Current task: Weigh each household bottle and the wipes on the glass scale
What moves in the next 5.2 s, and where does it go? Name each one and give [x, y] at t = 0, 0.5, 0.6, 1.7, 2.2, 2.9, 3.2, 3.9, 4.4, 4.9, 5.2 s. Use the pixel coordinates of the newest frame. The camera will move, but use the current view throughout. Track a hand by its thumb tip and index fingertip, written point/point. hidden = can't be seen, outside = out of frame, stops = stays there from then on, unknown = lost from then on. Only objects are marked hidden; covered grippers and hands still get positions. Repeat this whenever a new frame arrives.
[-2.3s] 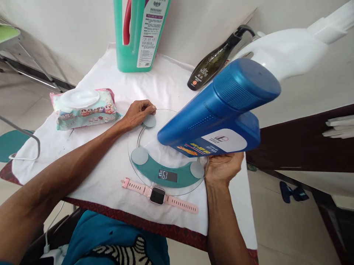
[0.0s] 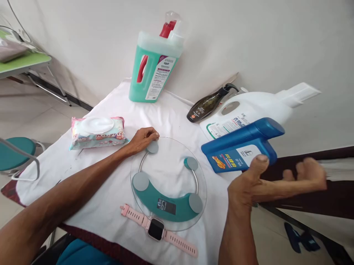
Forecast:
green detergent jug: [155, 66] [155, 66] [155, 66] [158, 72] [187, 87] [243, 144] [241, 147] [246, 140] stops
left hand: [161, 134]/[158, 140] [162, 133]/[160, 129] [158, 130]/[158, 130] [156, 128]/[155, 133] [155, 130]/[157, 133] [153, 131]/[156, 134] [153, 130]/[156, 134] [155, 131]/[157, 135] stops
right hand: [258, 153]/[284, 149] [132, 155]/[132, 129] [148, 127]/[154, 107] [144, 53]/[141, 71] [214, 72]/[201, 93] [339, 168]/[306, 208] [302, 176]/[289, 207] [312, 207]/[244, 190] [256, 182]/[239, 198] [246, 180]/[236, 195] [313, 205]/[253, 177]

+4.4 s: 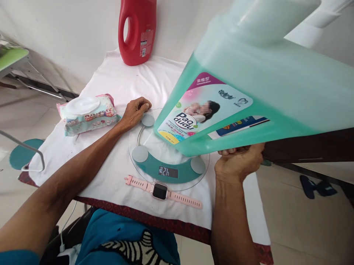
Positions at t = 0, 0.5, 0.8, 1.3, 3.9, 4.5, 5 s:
green detergent jug: [246, 88] [246, 88] [246, 88] [218, 104] [218, 42] stops
red OMO detergent bottle: [137, 31] [137, 31] [137, 31] [137, 31] hidden [230, 7] [233, 106]
right hand: [260, 131]/[240, 152] [249, 132]/[238, 150] [322, 133]/[253, 124] [258, 91]/[259, 115] unknown

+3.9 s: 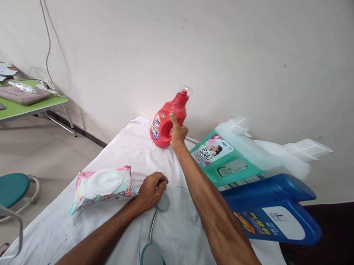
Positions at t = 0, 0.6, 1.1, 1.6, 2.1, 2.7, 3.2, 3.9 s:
red OMO detergent bottle: hidden [253, 155] [279, 250] [288, 254] [288, 254] [288, 254] [274, 258] hidden
left hand: [164, 183]/[168, 186] [163, 183]/[167, 186] [165, 184]/[166, 186] [166, 185]/[167, 186] [167, 186]/[167, 187] [167, 185]/[167, 186] [171, 187]/[168, 186] [170, 187]/[167, 187]

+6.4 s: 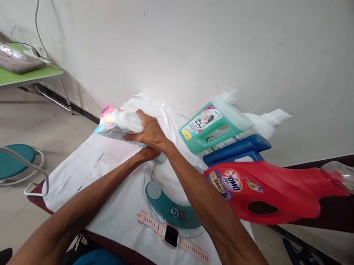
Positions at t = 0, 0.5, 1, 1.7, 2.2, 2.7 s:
pack of wet wipes: [119, 124] [192, 162] [185, 172] [186, 173] [186, 173] [181, 170]
right hand: [123, 139]/[133, 122] [191, 174]/[203, 161] [205, 183]/[209, 170] [254, 210]/[236, 222] [224, 196]/[230, 199] [184, 186]/[196, 155]

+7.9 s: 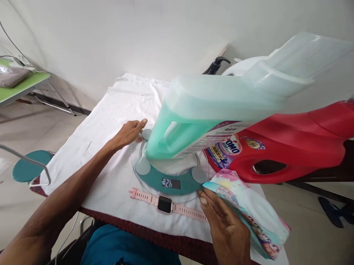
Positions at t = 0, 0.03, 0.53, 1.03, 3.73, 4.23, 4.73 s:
dark olive pump bottle: [213, 68] [213, 68] [213, 68] [213, 68] [213, 68] [210, 82] [209, 93]
left hand: [151, 121]/[142, 133] [150, 121]/[142, 133] [147, 120]/[144, 130] [142, 117]/[139, 128] [172, 39]/[153, 30] [223, 70]/[213, 75] [225, 73]/[209, 80]
right hand: [200, 199]/[201, 190] [199, 199]/[201, 190] [202, 203]/[203, 197] [214, 221]/[219, 248] unknown

